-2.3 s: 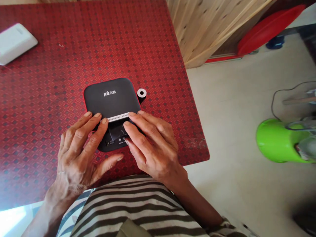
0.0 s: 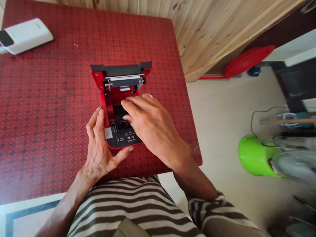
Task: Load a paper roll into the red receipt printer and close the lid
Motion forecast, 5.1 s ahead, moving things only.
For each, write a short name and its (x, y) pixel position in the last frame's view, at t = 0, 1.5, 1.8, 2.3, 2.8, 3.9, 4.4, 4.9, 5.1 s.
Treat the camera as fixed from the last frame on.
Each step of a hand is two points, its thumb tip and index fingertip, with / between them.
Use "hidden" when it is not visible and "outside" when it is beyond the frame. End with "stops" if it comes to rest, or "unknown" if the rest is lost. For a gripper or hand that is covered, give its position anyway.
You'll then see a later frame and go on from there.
black paper roll with white end: (120, 115) (186, 109) (164, 120) (154, 126) (155, 125) hidden hidden hidden hidden
black paper roll with white end: (151, 99) (151, 99) (151, 99) (151, 99) (149, 98) (134, 122) (126, 136) (116, 117) (118, 116)
left hand: (133, 148)/(105, 111) (129, 142)/(110, 114) (131, 143)/(109, 113) (130, 143)/(109, 113) (131, 143)/(112, 114) (128, 145)/(103, 114) (126, 144)/(102, 115) stops
right hand: (126, 111)/(122, 111) (180, 117)/(184, 108) (158, 126)/(163, 116) (156, 132)/(152, 117) (141, 103)/(142, 98) (140, 130)/(128, 119) (142, 143)/(128, 132) (123, 119)/(117, 115) (127, 118)/(120, 116)

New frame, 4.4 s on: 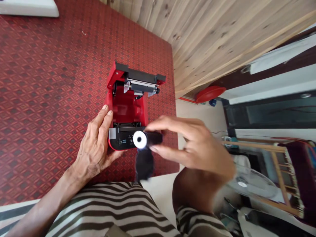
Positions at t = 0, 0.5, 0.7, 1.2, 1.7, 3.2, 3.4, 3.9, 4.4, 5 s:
red and black receipt printer: (129, 107) (130, 105) (130, 105) (130, 105) (130, 105) (142, 108) (142, 108) (142, 108) (142, 108) (142, 115)
black paper roll with white end: (146, 139) (126, 117) (126, 117) (128, 112) (126, 111) (136, 113) (136, 112) (136, 114) stops
left hand: (126, 146)/(113, 112) (125, 146)/(113, 112) (125, 145)/(113, 112) (125, 145)/(113, 112) (126, 146)/(114, 112) (140, 152)/(141, 121) (136, 147)/(147, 127) (117, 124)/(121, 101) (116, 103)/(104, 74) (132, 88)/(130, 81)
right hand: (152, 147)/(144, 135) (130, 120)/(124, 115) (132, 120)/(125, 117) (132, 116)/(127, 116) (133, 111)/(126, 109) (143, 122)/(136, 118) (145, 122)/(136, 118) (145, 123)/(136, 121) (146, 119)/(140, 121) (156, 121)/(151, 122)

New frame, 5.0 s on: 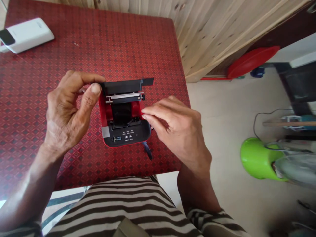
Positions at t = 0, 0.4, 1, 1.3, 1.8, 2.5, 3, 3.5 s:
red and black receipt printer: (124, 111) (122, 111) (123, 111) (123, 112) (122, 111) (124, 111) (124, 111) (120, 100)
black paper roll with white end: (122, 112) (121, 111) (123, 125) hidden hidden hidden (126, 112) (122, 109)
left hand: (99, 87)/(105, 80) (100, 91)/(104, 80) (108, 108)/(108, 102) (112, 119)/(111, 113) (115, 122)/(117, 116) (108, 131)/(102, 110) (111, 130)/(105, 108) (108, 136)/(101, 109)
right hand: (144, 114)/(140, 116) (126, 125)/(125, 128) (134, 128)/(131, 132) (138, 126)/(135, 129) (139, 129)/(133, 131) (156, 128)/(154, 127) (161, 126)/(158, 126) (128, 110)/(121, 109)

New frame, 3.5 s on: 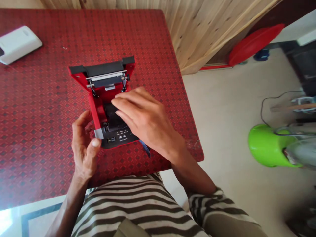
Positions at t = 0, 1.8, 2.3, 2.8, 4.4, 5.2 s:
black paper roll with white end: (146, 123) (146, 123) (146, 123) (148, 120) (109, 111) (108, 110)
black paper roll with white end: (113, 111) (147, 93) (136, 94) stops
right hand: (118, 111)/(111, 111) (143, 97)/(146, 91) (142, 102)/(143, 88) (145, 125)/(145, 116) (116, 112)/(107, 110) unknown

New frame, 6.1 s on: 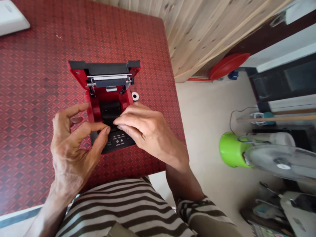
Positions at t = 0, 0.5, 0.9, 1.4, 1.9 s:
left hand: (106, 130)/(105, 126) (111, 145)/(118, 140) (111, 149)/(119, 134) (90, 137)/(96, 122) (60, 42)/(82, 51)
right hand: (117, 127)/(112, 129) (131, 135)/(125, 135) (131, 143)/(125, 138) (129, 146)/(123, 138) (130, 147)/(127, 138)

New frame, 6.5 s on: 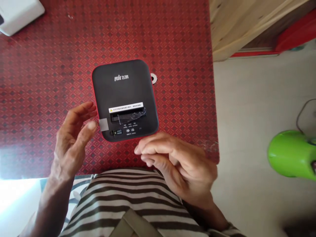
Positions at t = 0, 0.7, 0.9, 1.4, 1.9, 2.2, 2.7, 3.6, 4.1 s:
red and black receipt printer: (125, 100) (125, 101) (122, 90) (121, 92) (118, 95) (118, 96) (120, 95) (117, 94) (100, 95)
black paper roll with white end: hidden hidden (124, 100) (120, 102) (119, 96) (118, 93) (207, 68) (150, 105) (139, 105)
left hand: (93, 123)/(92, 104) (106, 120)/(102, 105) (106, 119)/(102, 103) (127, 146)/(90, 98) (131, 137)/(95, 98) (131, 136)/(95, 98) (128, 134)/(102, 99) (119, 133)/(103, 98) (107, 132)/(82, 101)
right hand: (141, 154)/(141, 155) (163, 136)/(166, 143) (158, 134)/(162, 143) (131, 96)/(128, 102) unknown

